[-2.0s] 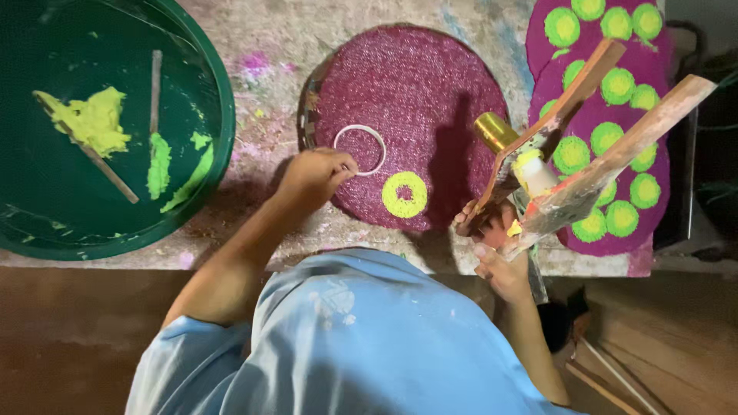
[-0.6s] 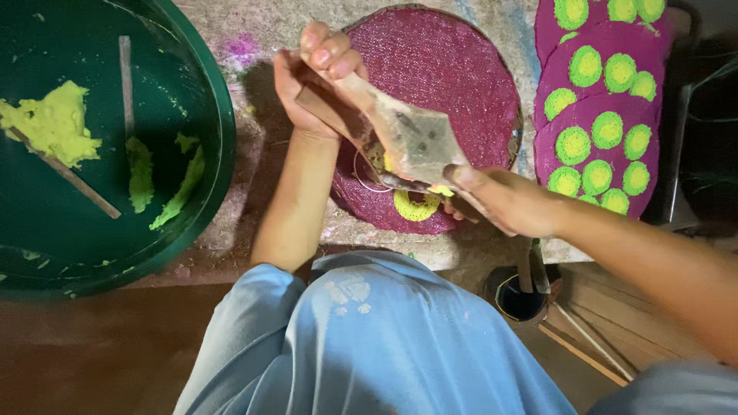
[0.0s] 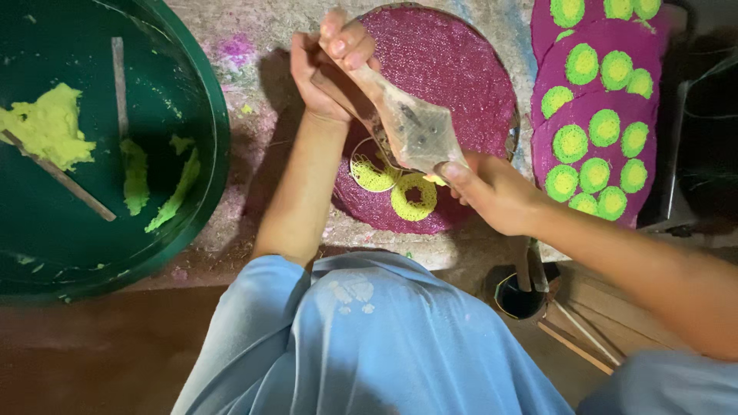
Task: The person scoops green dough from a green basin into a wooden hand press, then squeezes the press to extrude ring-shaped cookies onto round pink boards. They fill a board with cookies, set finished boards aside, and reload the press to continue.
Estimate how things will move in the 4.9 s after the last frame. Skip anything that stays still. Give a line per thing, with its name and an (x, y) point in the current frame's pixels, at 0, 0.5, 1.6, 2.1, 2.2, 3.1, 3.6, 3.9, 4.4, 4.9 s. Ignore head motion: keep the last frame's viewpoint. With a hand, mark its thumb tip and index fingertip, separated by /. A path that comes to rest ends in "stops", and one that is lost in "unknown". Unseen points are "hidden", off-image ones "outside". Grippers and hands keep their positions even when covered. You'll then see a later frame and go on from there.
wooden hand press with brass nozzle: (404, 129) (415, 151) (498, 120) (376, 78) (371, 81) (385, 80) (399, 56) (431, 41) (549, 103) (473, 218)
thin white ring: (376, 165) (376, 165) (370, 108) (368, 111) (368, 111) (368, 111) (368, 111) (368, 111) (369, 104) (410, 63)
left hand: (296, 31)/(322, 39) (319, 66)/(358, 65) (388, 87)/(370, 27) outside/(272, 6) outside/(272, 13) outside/(292, 13) (331, 12)/(377, 42) (345, 69)/(342, 41) (387, 127)/(363, 58) (484, 259)/(511, 223)
right hand: (451, 164)/(448, 185) (471, 180)/(471, 210) (547, 159)/(483, 166) (423, 95)/(436, 137) (421, 99)/(434, 139) (426, 93)/(449, 127) (446, 82)/(441, 98) (464, 75)/(451, 88) (560, 160)/(513, 159) (516, 262)/(521, 222)

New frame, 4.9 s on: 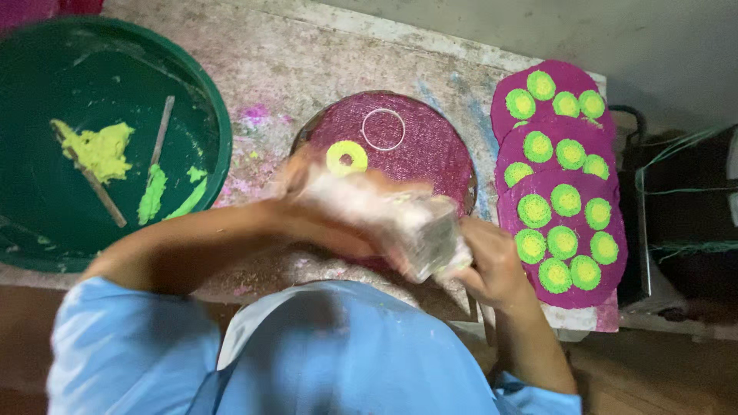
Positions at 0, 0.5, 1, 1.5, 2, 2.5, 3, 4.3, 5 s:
wooden hand press with brass nozzle: (398, 225) (188, 376) (21, 232) outside outside outside outside outside outside
flat wooden spatula: (92, 179) (92, 179) (92, 179) (92, 179) (92, 179) (120, 185) (146, 191) outside outside
left hand: (393, 246)/(423, 226) (147, 379)/(160, 350) (55, 278)/(81, 272) outside (2, 178)/outside outside outside outside outside
right hand: (439, 271)/(450, 242) (280, 370)/(306, 341) (61, 172)/(2, 145) outside (101, 174)/(96, 156) (151, 147)/(146, 131) (171, 208)/(162, 187) outside outside

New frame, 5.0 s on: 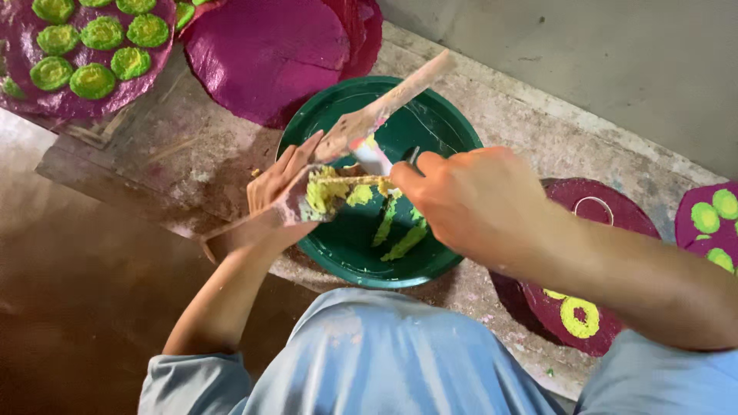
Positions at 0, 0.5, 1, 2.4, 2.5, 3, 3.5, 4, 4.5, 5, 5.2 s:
wooden hand press with brass nozzle: (323, 173) (296, 143) (305, 126) (520, 354) (553, 340) (677, 321) (688, 313) (680, 312) (634, 303) (651, 277) (631, 264)
thin white ring: (593, 216) (593, 216) (593, 216) (593, 216) (593, 216) (593, 216) (593, 216) (555, 254) (559, 265) stops
round pink board: (590, 265) (590, 265) (590, 265) (590, 265) (590, 265) (580, 262) (576, 263) (605, 255) stops
flat wooden spatula: (369, 180) (357, 158) (362, 141) (368, 195) stops
left hand: (330, 192)/(322, 146) (328, 161)/(306, 121) (331, 143)/(310, 112) (511, 363)/(518, 339) (532, 359)/(542, 337) (596, 207)/(582, 178) (515, 247)/(501, 227) (539, 276)/(547, 267) (569, 245)/(567, 218) (586, 210)/(605, 197) (570, 201)/(584, 185)
right hand: (446, 203)/(428, 189) (409, 190)/(394, 166) (384, 181)/(374, 151) (572, 390)/(621, 388) (597, 389)/(637, 347) (652, 388)/(637, 354) (653, 372)/(655, 362) (650, 377)/(642, 348) (672, 372)/(626, 341) (706, 312)/(643, 327) (680, 292)/(625, 310)

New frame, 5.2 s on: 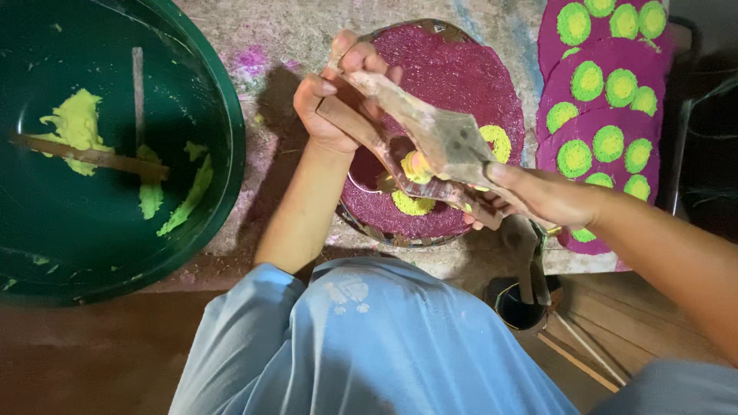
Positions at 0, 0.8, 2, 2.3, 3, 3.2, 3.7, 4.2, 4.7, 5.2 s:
wooden hand press with brass nozzle: (432, 150) (404, 130) (477, 102) (514, 107) (402, 84) (385, 88) (392, 68) (405, 63) (407, 54) (498, 45)
thin white ring: (370, 169) (370, 169) (374, 165) (379, 124) (376, 111) stops
left hand: (326, 87)/(339, 53) (294, 37)/(320, 34) (372, 198)/(375, 120) (380, 160)/(368, 72) outside/(300, 7) outside/(283, 19) outside outside (333, 20)/(371, 43) (384, 129)/(351, 68)
right hand: (492, 167)/(456, 195) (449, 159)/(450, 189) (526, 166)/(469, 156) (555, 168)/(489, 163) (449, 96)/(459, 146) (430, 98)/(447, 146) (428, 89)/(434, 104) (441, 80)/(456, 104) (445, 74)/(445, 94) (528, 93)/(488, 103)

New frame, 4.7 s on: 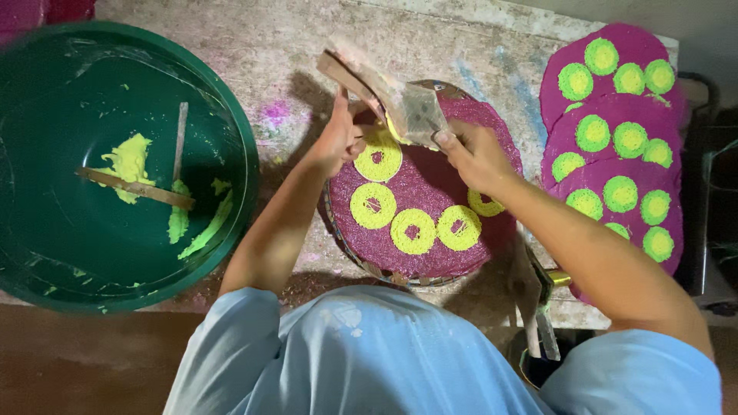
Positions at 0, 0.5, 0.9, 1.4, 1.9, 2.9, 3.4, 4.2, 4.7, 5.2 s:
wooden hand press with brass nozzle: (404, 110) (484, 103) (573, 150) (429, 298) outside outside outside outside (40, 220) (34, 190)
thin white ring: (377, 156) (378, 157) (399, 127) (411, 121) stops
flat wooden spatula: (135, 188) (135, 188) (135, 188) (135, 188) (135, 188) (122, 162) (162, 176) (121, 223) (40, 236) outside
left hand: (341, 82)/(378, 99) (387, 173)/(358, 120) (410, 158)/(385, 83) (420, 329)/(446, 305) outside (7, 220)/outside (25, 219)/outside outside (71, 240)/(43, 187) (74, 217)/(35, 164)
right hand: (436, 127)/(440, 143) (511, 145)/(481, 152) (579, 204)/(530, 201) (479, 332)/(504, 287) outside/(324, 397) (137, 179)/(129, 163) (169, 186)/(163, 166) (139, 235)/(151, 236) (48, 255)/(40, 242) (4, 223)/outside

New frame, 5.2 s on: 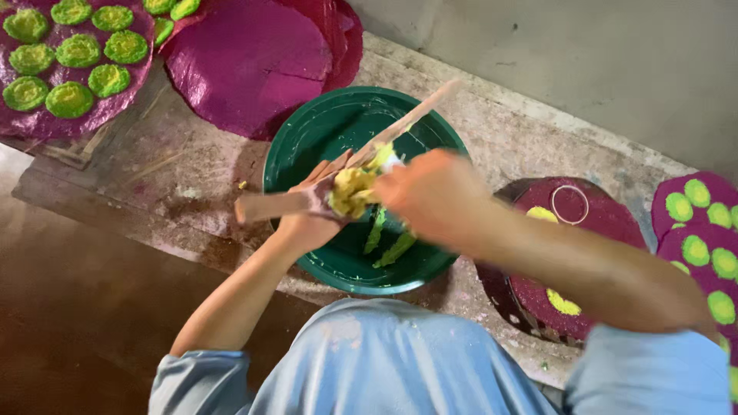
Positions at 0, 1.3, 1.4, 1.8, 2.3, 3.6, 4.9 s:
wooden hand press with brass nozzle: (346, 184) (289, 135) (288, 134) (294, 130) (292, 150) (321, 144) (483, 294)
flat wooden spatula: (375, 190) (342, 189) (351, 181) (342, 181) (385, 120) (373, 123) (393, 230)
left hand: (359, 210)/(359, 168) (310, 151)/(283, 114) (312, 145)/(286, 104) (324, 135)/(268, 85) (295, 199)/(305, 172) (348, 181)/(303, 111) (466, 312)/(465, 288)
right hand: (400, 199)/(396, 193) (372, 214)/(358, 184) (385, 202)/(372, 174) (372, 204)/(361, 182) (420, 140)/(407, 110) (415, 154)/(398, 118) (555, 327)/(585, 308)

